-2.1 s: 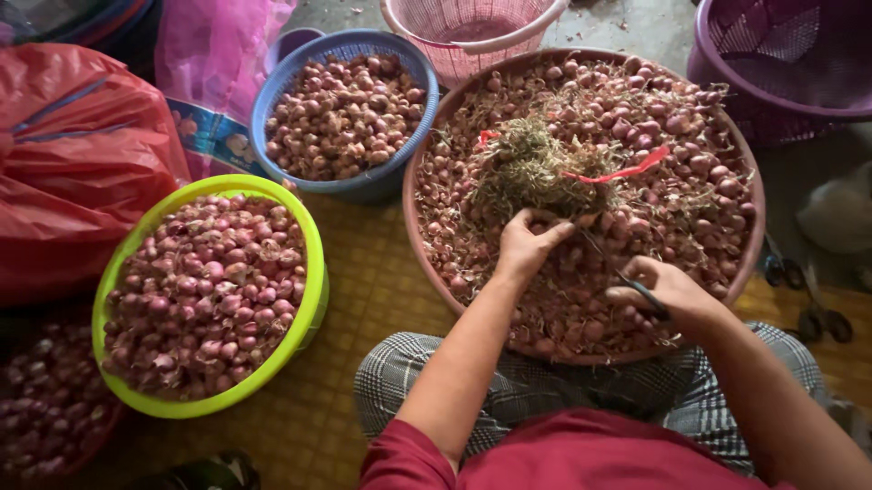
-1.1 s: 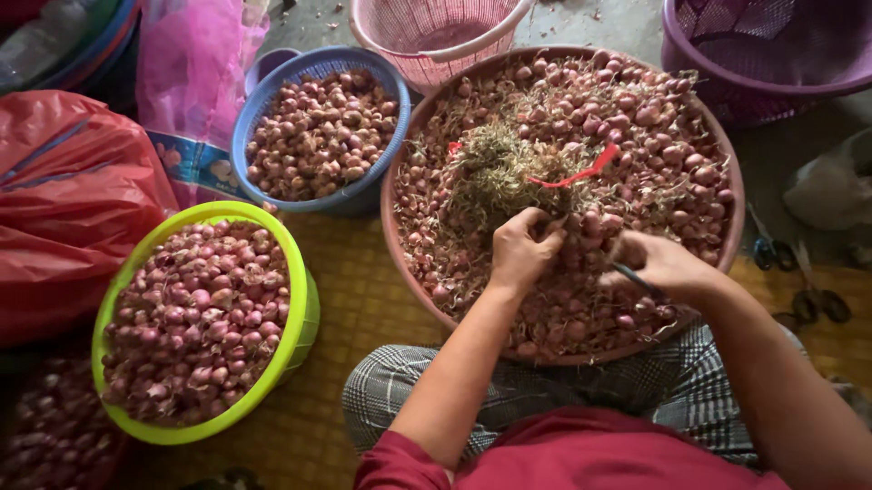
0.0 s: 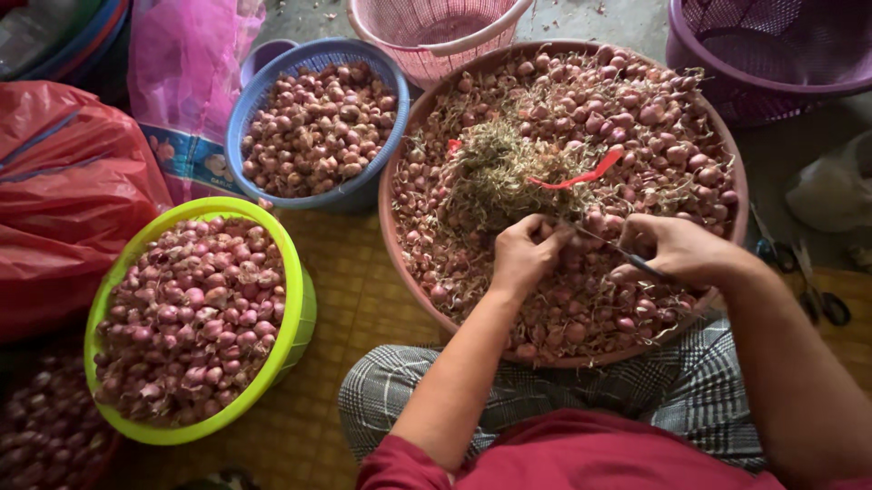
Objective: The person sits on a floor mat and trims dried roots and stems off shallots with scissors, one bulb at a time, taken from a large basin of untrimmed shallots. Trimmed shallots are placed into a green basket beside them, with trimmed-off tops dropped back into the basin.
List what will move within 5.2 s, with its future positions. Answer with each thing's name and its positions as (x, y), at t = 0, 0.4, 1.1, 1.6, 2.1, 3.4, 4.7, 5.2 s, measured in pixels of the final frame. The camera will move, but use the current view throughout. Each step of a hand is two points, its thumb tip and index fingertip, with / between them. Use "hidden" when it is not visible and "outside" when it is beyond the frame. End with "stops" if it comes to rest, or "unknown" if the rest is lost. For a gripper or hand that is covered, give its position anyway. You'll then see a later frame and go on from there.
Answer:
black-handled scissors: (627, 255) (609, 246) (654, 264) (615, 274) (588, 264) (588, 274) (587, 277) (564, 259)
left hand: (567, 230)/(551, 244) (556, 234)/(547, 236) (479, 167)/(473, 166) (536, 232)/(529, 224) (529, 235)/(525, 228) (542, 256)/(529, 251) (544, 262)/(540, 260) (526, 258)/(528, 258)
right hand: (610, 278)/(627, 255) (592, 266)/(593, 246) (636, 285)/(639, 259) (601, 293)/(610, 277) (571, 276)/(585, 265) (575, 293)/(582, 269) (572, 292)/(582, 286) (557, 293)/(562, 251)

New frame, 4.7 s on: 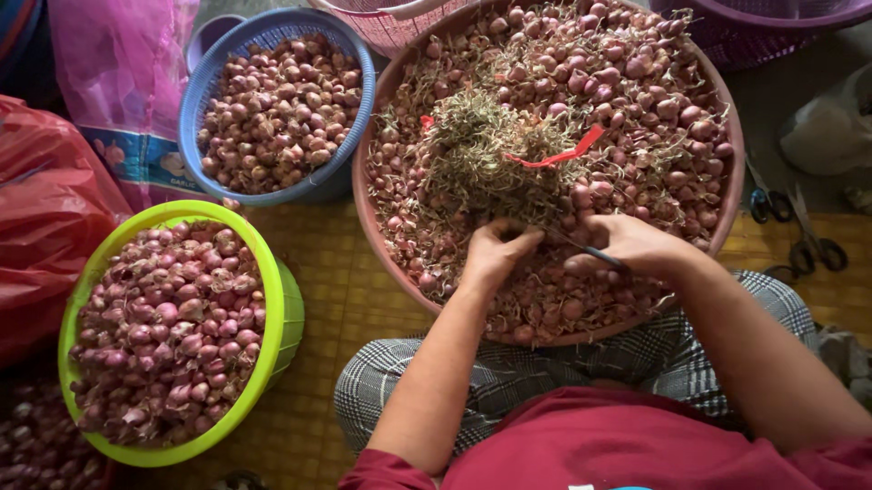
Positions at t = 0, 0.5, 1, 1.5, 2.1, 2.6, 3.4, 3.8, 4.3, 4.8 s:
black-handled scissors: (583, 248) (559, 232) (572, 245) (572, 237) (590, 278) (582, 192) (538, 227) (649, 240) (654, 249) (650, 248)
left hand: (537, 235)/(532, 233) (518, 234)/(521, 233) (507, 239)/(510, 241) (536, 261)/(532, 254) (551, 264)/(539, 260) (521, 239)/(518, 243) (555, 249)/(554, 243) (527, 235)/(524, 229) (551, 213)/(539, 208) (562, 239)/(542, 227)
right hand: (569, 265)/(578, 257) (554, 270)/(556, 224) (555, 255)/(561, 223) (552, 258)/(571, 222) (581, 301)/(596, 279) (572, 200)/(577, 162) (565, 250)/(573, 218) (629, 257)/(643, 221) (636, 272)/(648, 247) (636, 270)/(643, 248)

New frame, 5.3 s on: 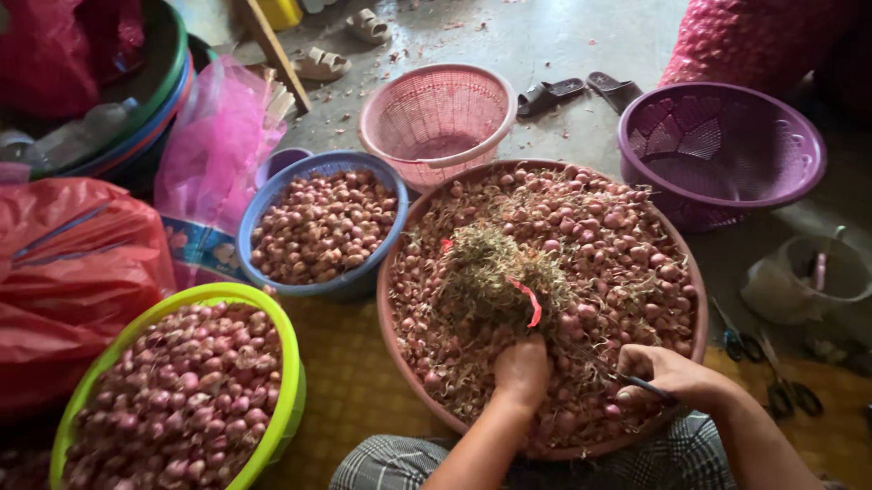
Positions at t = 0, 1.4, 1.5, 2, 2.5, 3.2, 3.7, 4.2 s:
black-handled scissors: (629, 380) (607, 365) (608, 364) (577, 351) (583, 352) (608, 376) hidden hidden
left hand: (543, 357)/(538, 353) (540, 330)/(529, 334) (539, 331)/(526, 333) (530, 335)/(520, 336) (530, 343)/(524, 338) (369, 240)/(364, 240) (358, 225)/(337, 200) (313, 241)/(294, 220)
right hand: (619, 399)/(623, 383) (603, 384)/(602, 372) (605, 385)/(606, 373) (564, 364)/(573, 357) (573, 372)/(577, 354) (593, 392)/(579, 354) (609, 376)/(599, 341) unknown

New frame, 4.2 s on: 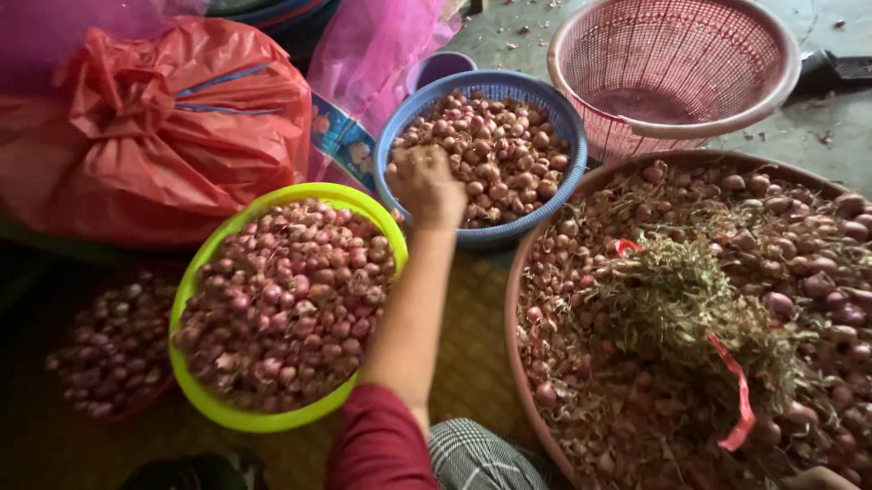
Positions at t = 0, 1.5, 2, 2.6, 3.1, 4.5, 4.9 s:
black-handled scissors: hidden outside (728, 442) (730, 484) outside hidden (660, 465)
shallot bunch with dried stems and red tie: (695, 316) (769, 328) (723, 332) (691, 331) (724, 352) (713, 328) (713, 328)
left hand: (452, 178)/(440, 146) (706, 339)/(704, 262) (606, 335)/(610, 280) (620, 384)/(617, 353) (662, 416)/(663, 391) (793, 353)/(795, 336) (748, 360)/(779, 350)

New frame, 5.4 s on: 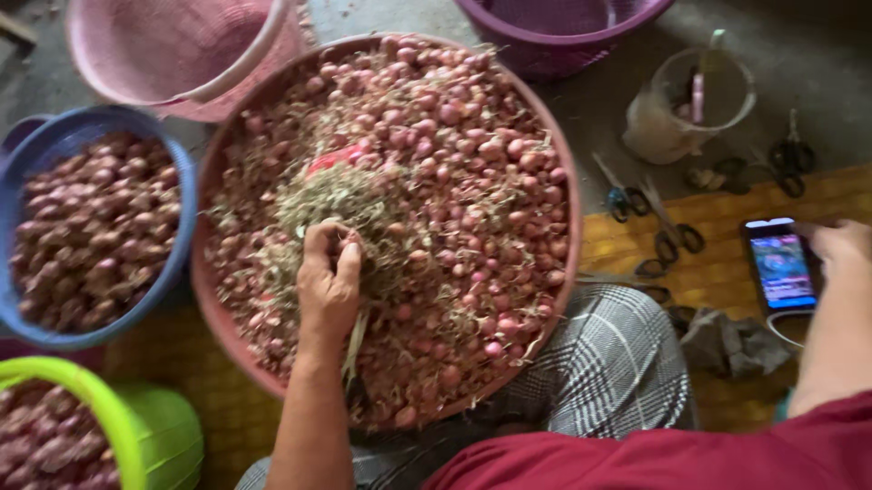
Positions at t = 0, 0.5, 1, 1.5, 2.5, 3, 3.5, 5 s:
black-handled scissors: (353, 365) (353, 365) (374, 344) (400, 318) (375, 300) (441, 258) (420, 282) (440, 271)
shallot bunch with dried stems and red tie: (341, 225) (341, 225) (341, 225) (341, 225) (341, 225) (333, 231) (335, 227) (316, 244)
left hand: (350, 244)/(348, 233) (342, 244)/(340, 243) (331, 255)/(330, 252) (329, 277)/(321, 260) (339, 267)/(346, 278) (372, 250)/(348, 239) (324, 233)/(315, 233) (393, 237)/(378, 227)
right hand: (780, 211)/(812, 213) (637, 235)/(633, 220) (358, 384)/(341, 373) (393, 323)/(382, 307) (414, 316)/(409, 279) (455, 303)/(446, 262) (427, 317)/(403, 283) (411, 282)/(431, 246)

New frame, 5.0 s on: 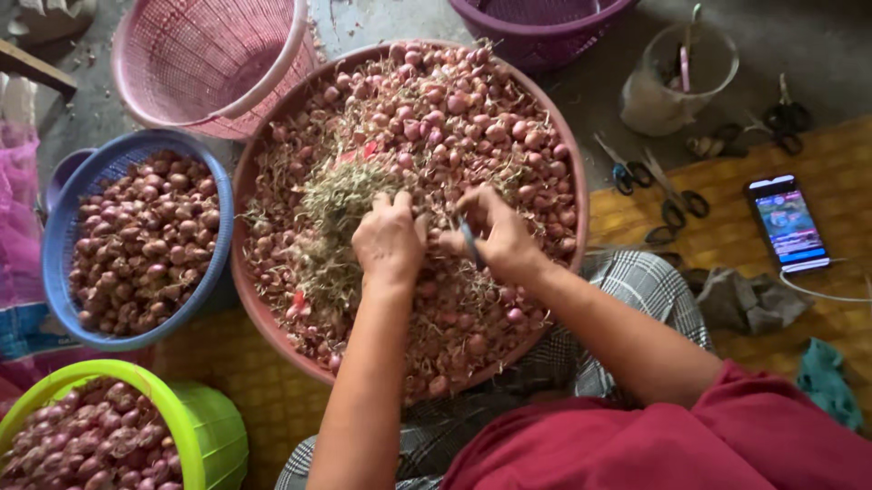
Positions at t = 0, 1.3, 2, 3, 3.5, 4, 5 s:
black-handled scissors: (466, 235) (429, 272) (370, 325) hidden hidden hidden hidden
left hand: (420, 211)/(405, 203) (391, 282)/(395, 279) (367, 293)/(341, 305) (374, 273)/(363, 267) (437, 225)/(440, 225) (436, 234)/(438, 240) (436, 264)/(431, 248)
right hand: (441, 243)/(456, 213) (438, 307)/(446, 266) (572, 247)/(569, 228) (555, 269)/(552, 251) (594, 251)/(592, 236) unknown

